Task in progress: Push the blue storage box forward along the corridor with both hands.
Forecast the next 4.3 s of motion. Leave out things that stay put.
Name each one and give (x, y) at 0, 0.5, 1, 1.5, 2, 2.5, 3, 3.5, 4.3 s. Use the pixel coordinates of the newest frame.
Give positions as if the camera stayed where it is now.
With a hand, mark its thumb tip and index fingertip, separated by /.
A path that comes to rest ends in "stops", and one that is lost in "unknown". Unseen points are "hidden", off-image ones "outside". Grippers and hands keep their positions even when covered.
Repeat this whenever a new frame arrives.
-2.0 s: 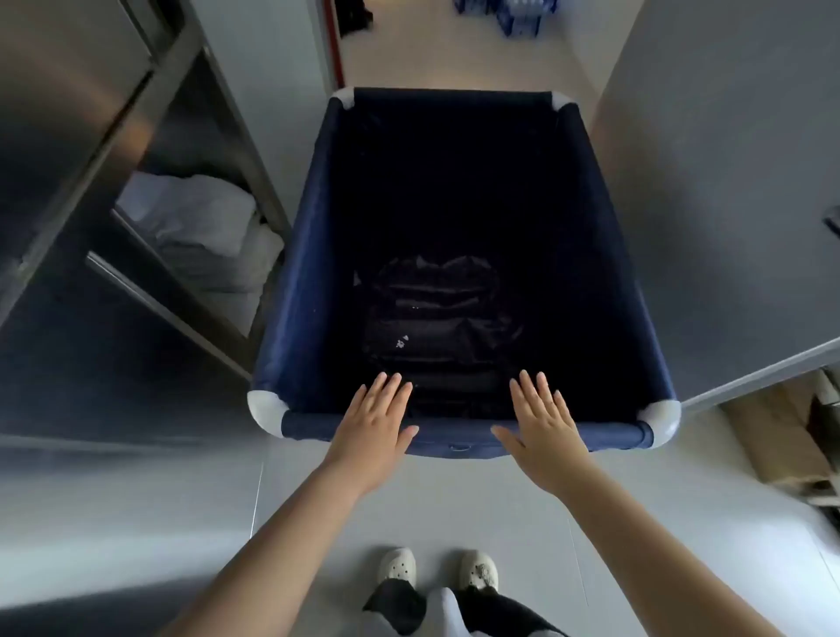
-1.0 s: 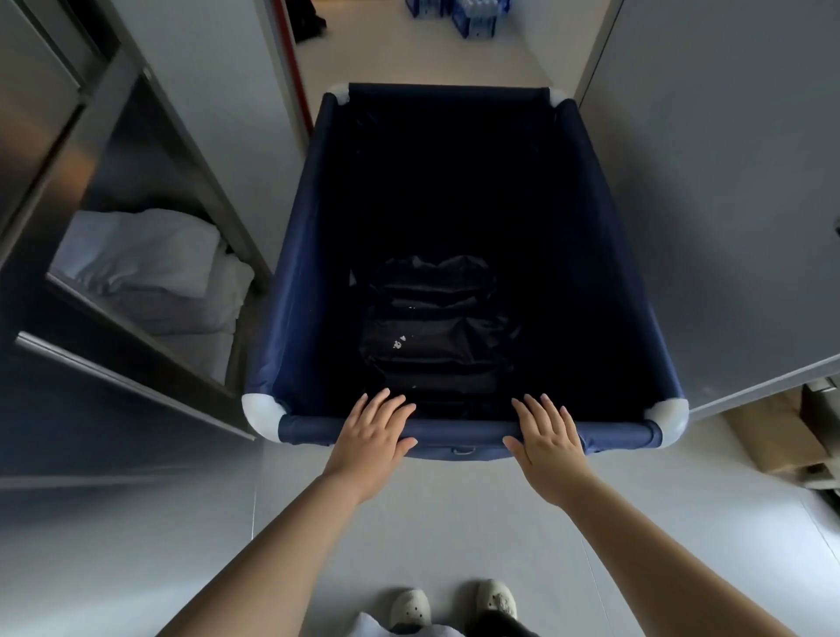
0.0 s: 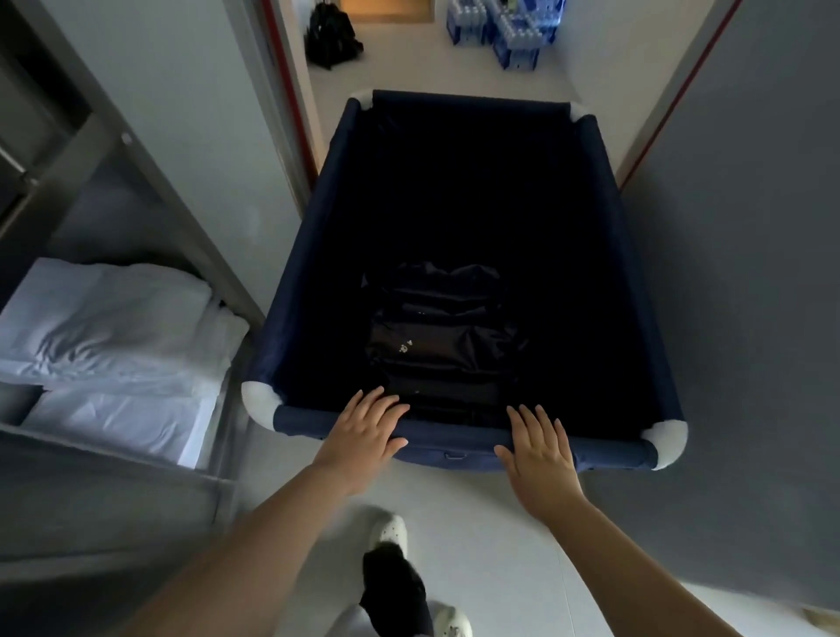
large blue fabric storage cart: (466, 269) (459, 185) (469, 123) (465, 83) (453, 45) (450, 12) outside outside outside
left hand: (402, 439)/(400, 407) (415, 329)/(418, 298) (413, 266)/(422, 241) (423, 207)/(428, 186) (429, 143)/(433, 130) (429, 113)/(431, 94) (431, 68)/(429, 58) (436, 54)/(432, 45) (454, 65)/(450, 51)
right hand: (505, 442)/(516, 404) (496, 313)/(511, 317) (510, 234)/(505, 240) (516, 215)/(499, 185) (504, 153)/(493, 132) (495, 103)/(484, 89) (488, 72)/(476, 58) (485, 51)/(472, 40) (495, 57)/(481, 47)

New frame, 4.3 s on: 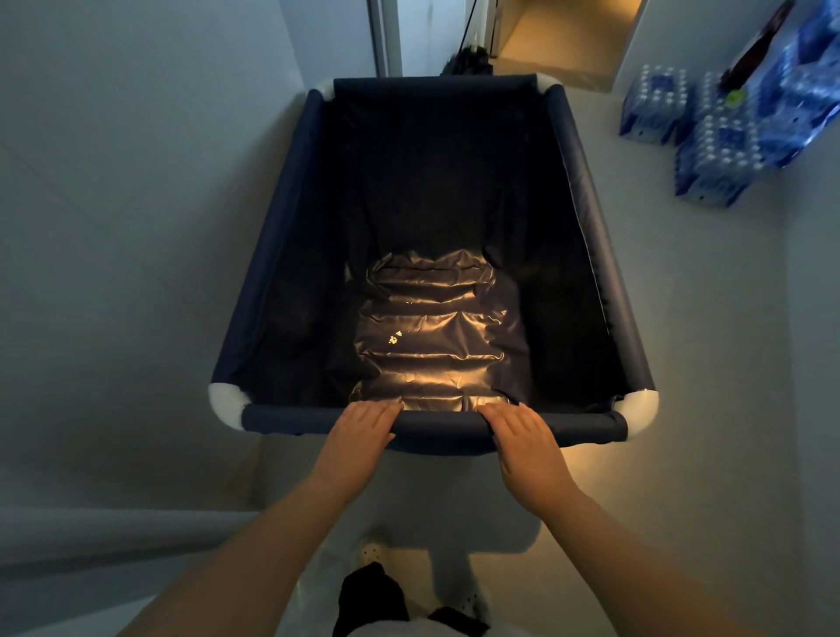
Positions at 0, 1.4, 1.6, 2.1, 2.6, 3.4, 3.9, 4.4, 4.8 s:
large blue fabric storage cart: (436, 252) (397, 394) (411, 417) (467, 444) (555, 397) (691, 273) (718, 195) (713, 191) (705, 215)
left hand: (390, 445)/(397, 410) (286, 574)/(321, 550) (275, 561)/(310, 540) (302, 497)/(331, 475) (385, 448)/(410, 423) (549, 375)/(562, 349) (624, 317)/(631, 295) (652, 323)/(650, 300) (670, 377)/(683, 342)
right hand: (503, 445)/(481, 407) outside/(396, 629) outside/(368, 636) (339, 614)/(363, 578) (427, 547)/(446, 513) (620, 440)/(624, 411) (704, 366)/(704, 341) (741, 353)/(735, 329) (773, 399)/(761, 365)

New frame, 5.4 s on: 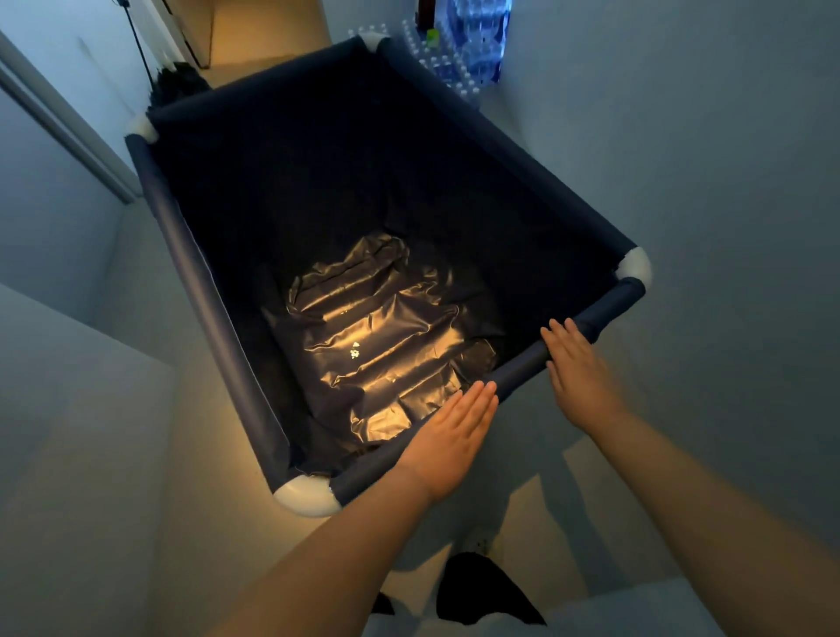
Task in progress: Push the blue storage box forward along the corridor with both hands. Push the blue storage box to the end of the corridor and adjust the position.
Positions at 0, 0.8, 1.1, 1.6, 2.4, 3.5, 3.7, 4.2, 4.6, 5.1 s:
large blue fabric storage cart: (367, 252) (247, 312) (230, 272) (255, 220) (303, 155) (405, 104) (409, 98) (398, 99) (377, 115) (341, 140)
left hand: (471, 434)/(490, 392) (41, 426)/(39, 366) (95, 347)/(103, 294) (135, 284)/(163, 252) (206, 189)/(231, 168) (343, 77)/(363, 85) (348, 76)/(368, 83) (333, 84)/(349, 94) (300, 101)/(319, 114) (250, 134)/(272, 150)
right hand: (549, 359)/(546, 327) (176, 405)/(201, 360) (197, 365)/(229, 332) (181, 314)/(224, 295) (215, 278)/(239, 239) (305, 168)/(330, 154) (310, 163)/(332, 153) (294, 165)/(317, 166) (270, 199)/(291, 186) (242, 251)/(264, 233)

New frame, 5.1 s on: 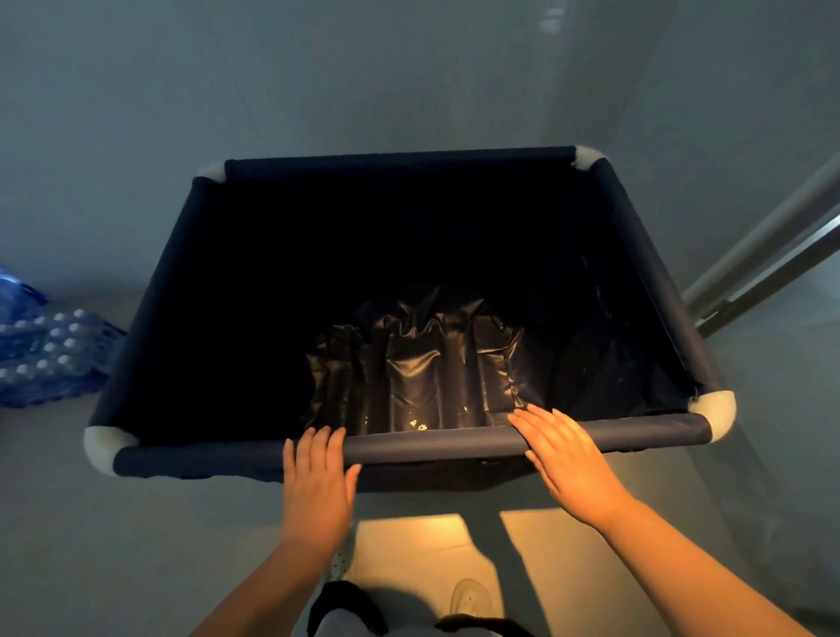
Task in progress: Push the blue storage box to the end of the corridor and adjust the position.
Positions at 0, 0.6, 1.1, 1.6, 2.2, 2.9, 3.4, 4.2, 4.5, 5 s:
large blue fabric storage cart: (409, 305) (474, 305) (467, 262) (423, 229) (362, 206) (294, 213) (269, 237) (394, 244) (450, 223) (564, 177)
left hand: (354, 446)/(334, 448) (435, 462)/(423, 437) (363, 376)/(357, 348) (313, 318)/(309, 295) (260, 284)/(260, 270) (214, 320)/(204, 293) (224, 366)/(211, 350) (398, 362)/(374, 361) (462, 349)/(440, 331) (535, 272)/(507, 281)
right hand: (528, 453)/(512, 415) (612, 440)/(596, 406) (525, 406)/(517, 372) (445, 367)/(445, 333) (391, 366)/(374, 307) (374, 365)/(331, 312) (412, 377)/(353, 335) (569, 339)/(510, 314) (631, 323)/(572, 293) (693, 288)/(640, 272)

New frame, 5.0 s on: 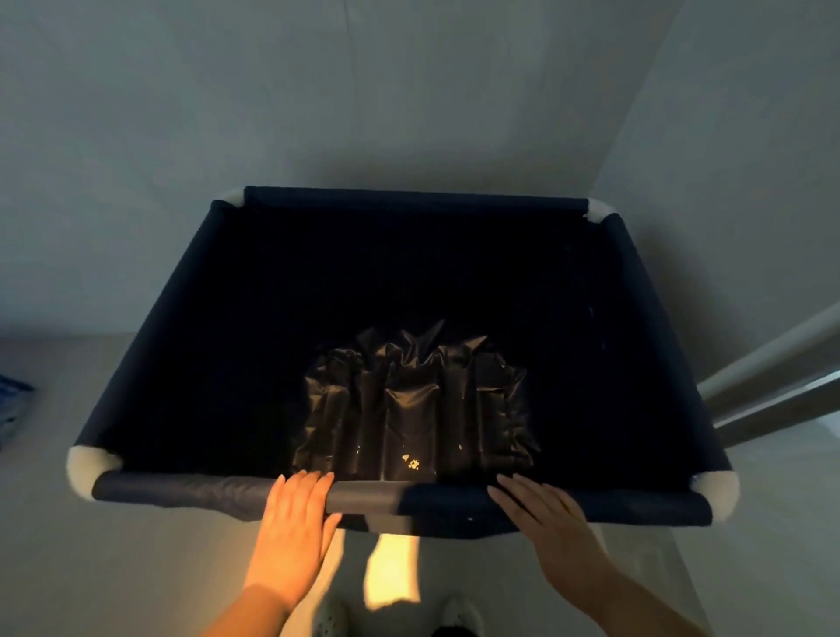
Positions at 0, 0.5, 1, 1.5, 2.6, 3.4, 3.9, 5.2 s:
large blue fabric storage cart: (413, 348) (459, 334) (412, 325) (345, 311) (241, 369) (344, 338) (419, 291) (456, 264)
left hand: (334, 498)/(319, 484) (374, 459)/(351, 452) (276, 459)/(275, 426) (185, 413)/(180, 414) (156, 552)/(146, 545) (379, 494)/(356, 480) (428, 422)/(406, 384) (444, 369)/(431, 329)
right hand: (548, 542)/(494, 493) (565, 548)/(512, 468) (486, 512)/(430, 444) (369, 478)/(324, 420) (398, 498)/(325, 468) (550, 421)/(492, 393) (589, 393)/(540, 356) (590, 364)/(563, 321)

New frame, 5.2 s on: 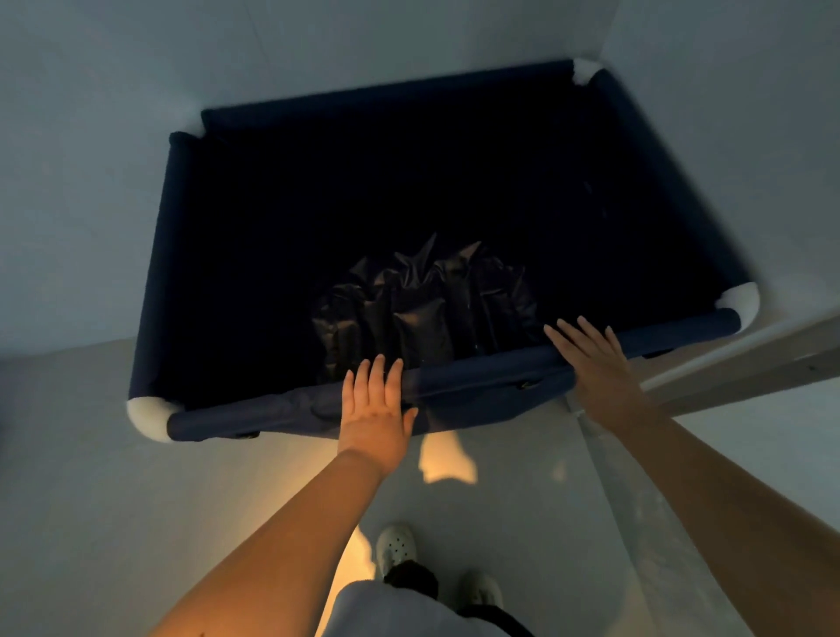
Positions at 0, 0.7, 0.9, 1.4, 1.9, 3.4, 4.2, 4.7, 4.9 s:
large blue fabric storage cart: (420, 244) (435, 259) (435, 259) (435, 259) (435, 259) (435, 259) (426, 255) stops
left hand: (412, 401)/(391, 354) (362, 451)/(345, 396) (361, 489)/(337, 428) (288, 534)/(254, 470) (108, 481)/(86, 419) (152, 270)/(188, 249) (155, 270)/(168, 228) (161, 272)/(169, 225) (160, 274)/(163, 225)
right hand: (585, 370)/(550, 322) (529, 413)/(528, 360) (536, 431)/(532, 375) (473, 452)/(464, 388) (248, 423)/(249, 363) (147, 306)/(186, 301) (161, 327)/(184, 315) (156, 329)/(186, 309) (150, 339)/(186, 313)

